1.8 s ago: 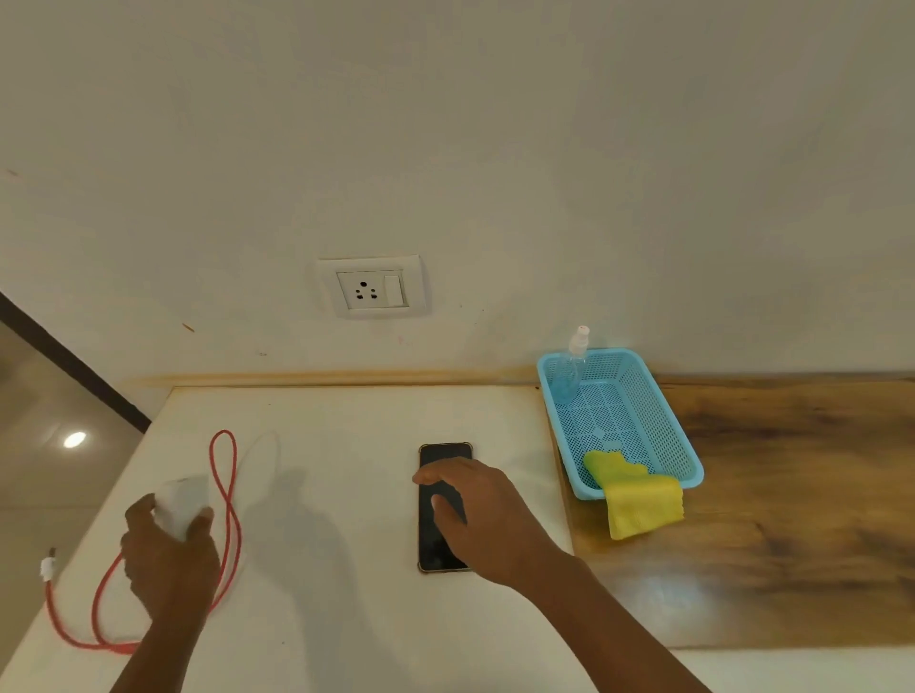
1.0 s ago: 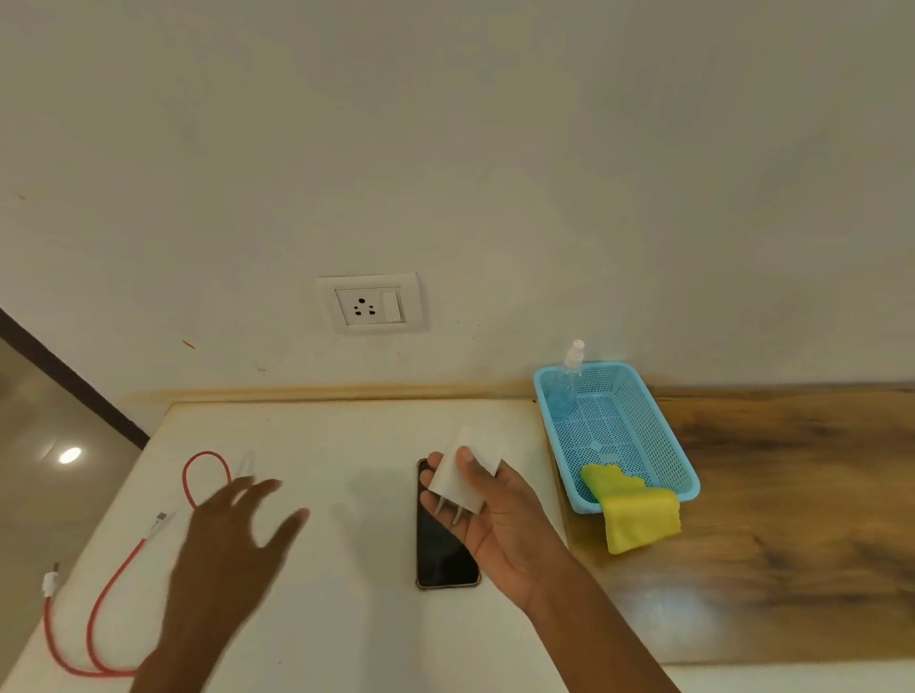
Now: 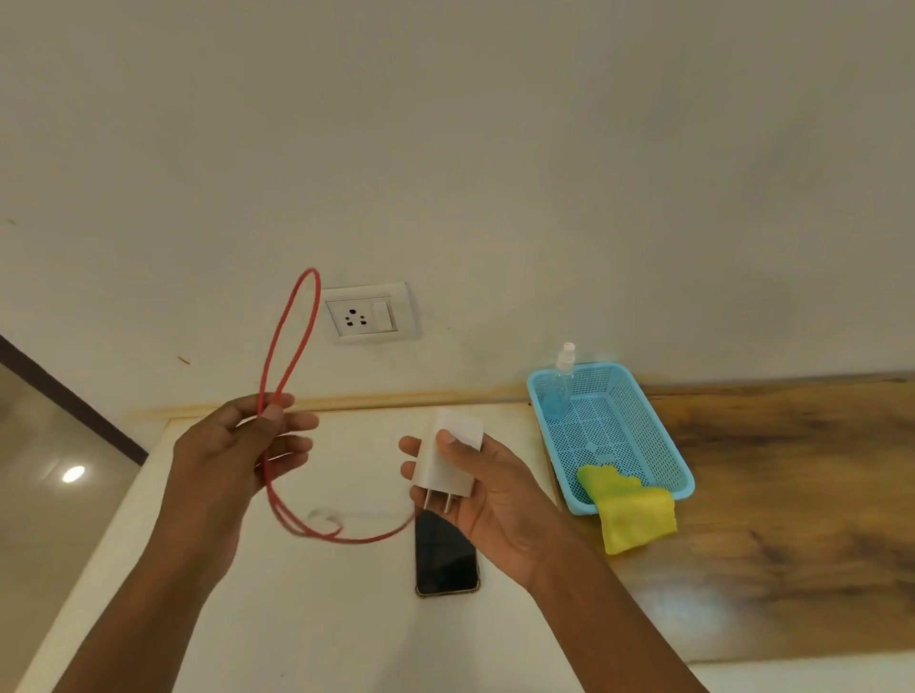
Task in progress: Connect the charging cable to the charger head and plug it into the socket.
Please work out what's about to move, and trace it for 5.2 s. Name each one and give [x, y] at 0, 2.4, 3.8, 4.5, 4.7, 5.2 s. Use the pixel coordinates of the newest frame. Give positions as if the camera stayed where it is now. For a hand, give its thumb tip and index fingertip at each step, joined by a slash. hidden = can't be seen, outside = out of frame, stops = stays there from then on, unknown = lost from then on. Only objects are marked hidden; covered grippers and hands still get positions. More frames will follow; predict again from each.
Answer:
white charger head: [449, 453] [464, 419] [436, 448] [455, 414] stops
red charging cable: [265, 407] outside [350, 531] [353, 530] [354, 542] [336, 581]
left hand: [271, 405]/[291, 398] [215, 296]/[200, 298] [395, 381]/[423, 366] [402, 337]/[414, 347] [416, 323]/[408, 340] [416, 356]/[397, 353]
right hand: [438, 438]/[425, 423] [450, 405]/[432, 398] [418, 476]/[407, 423] [434, 442]/[431, 391] [431, 444]/[429, 394] [428, 440]/[429, 386]

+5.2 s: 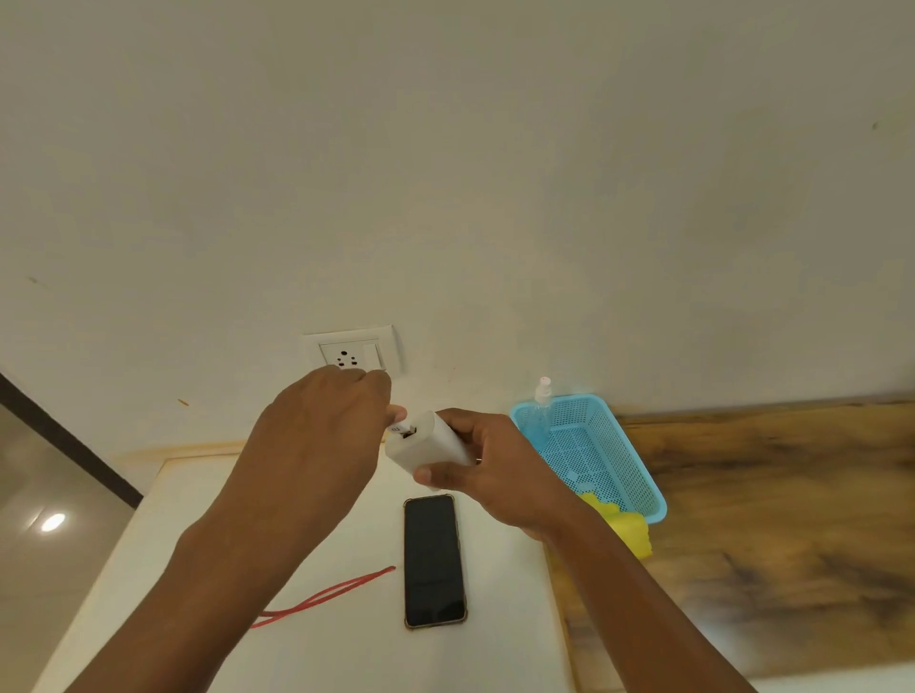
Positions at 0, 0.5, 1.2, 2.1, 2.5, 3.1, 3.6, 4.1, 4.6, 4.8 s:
white charger head: [429, 446] [434, 442] [421, 379] hidden hidden hidden [344, 388] [344, 374] stops
red charging cable: [326, 594] [341, 601] [327, 585] hidden hidden hidden [370, 490] [357, 477] [306, 439] [301, 496]
left hand: [398, 396]/[381, 393] [410, 408]/[392, 397] [373, 415]/[389, 410] unknown
right hand: [411, 470]/[412, 421] [412, 466]/[411, 417] [428, 392]/[465, 334] unknown

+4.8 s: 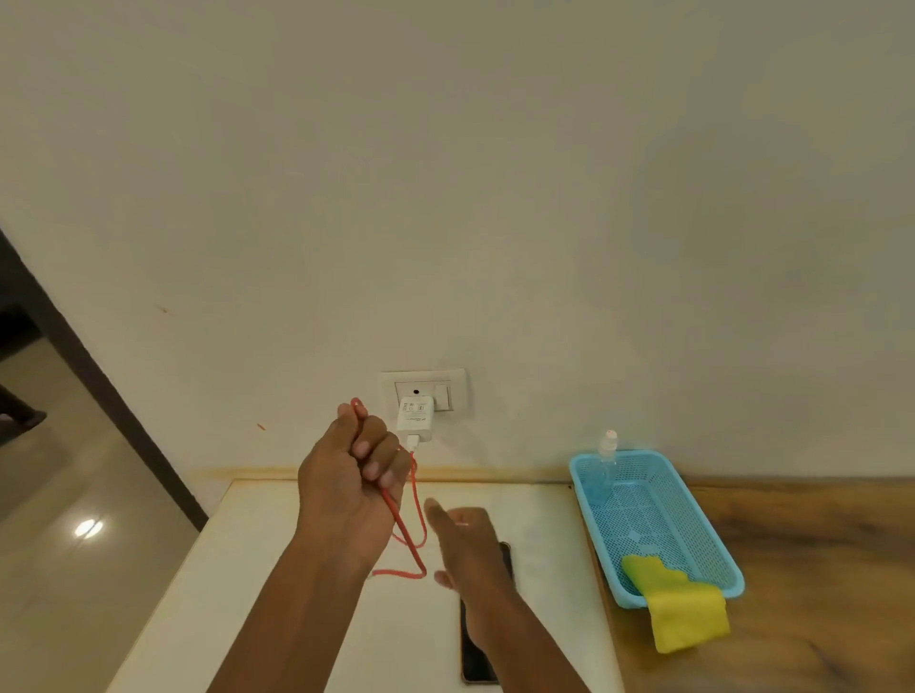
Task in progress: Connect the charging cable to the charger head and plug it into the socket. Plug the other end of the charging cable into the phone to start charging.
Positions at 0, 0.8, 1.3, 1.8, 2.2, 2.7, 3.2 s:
red charging cable: [406, 533] [304, 625] [354, 619] [442, 572] [455, 577] stops
left hand: [350, 404]/[363, 425] outside outside/[313, 669] [462, 648]/[392, 602] [463, 651]/[455, 636] [475, 651]/[455, 610] [474, 656]/[458, 602]
right hand: [425, 506]/[434, 513] [525, 614]/[517, 605] outside outside [505, 691]/outside [502, 687]/[513, 692] [503, 684]/[510, 687]

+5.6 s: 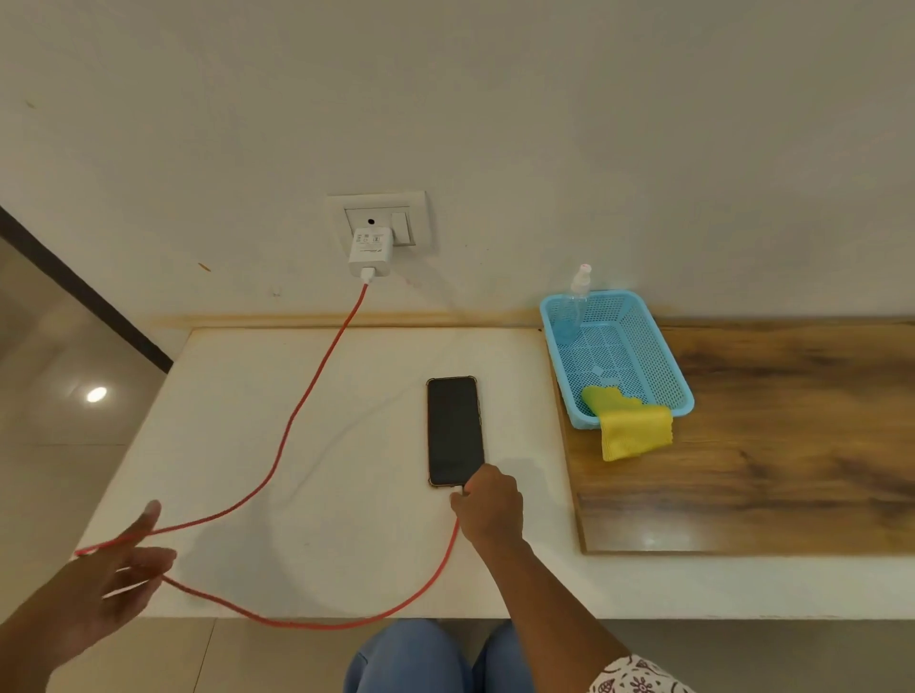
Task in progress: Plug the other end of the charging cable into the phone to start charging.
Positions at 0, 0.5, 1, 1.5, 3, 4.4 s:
red charging cable: hidden [242, 472] [258, 454] [244, 449] [206, 473] [248, 445]

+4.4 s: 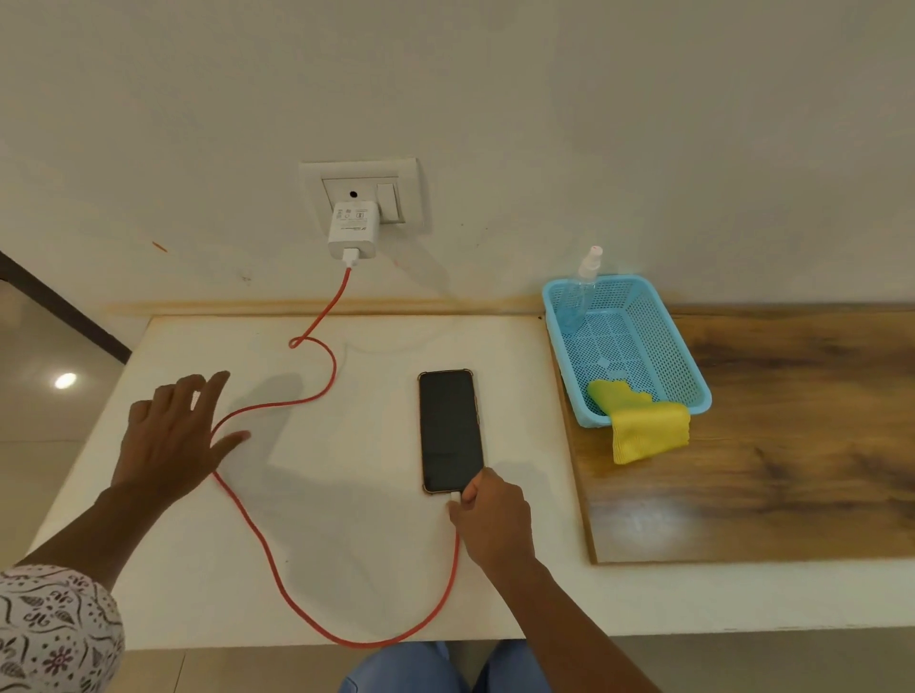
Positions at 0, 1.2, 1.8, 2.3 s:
left hand: [229, 459]/[211, 397] [428, 489]/[394, 443] [424, 492]/[396, 447] [435, 525]/[409, 501]
right hand: [451, 489]/[467, 491] [432, 279]/[402, 206] [442, 413]/[440, 346] [495, 545]/[505, 512]

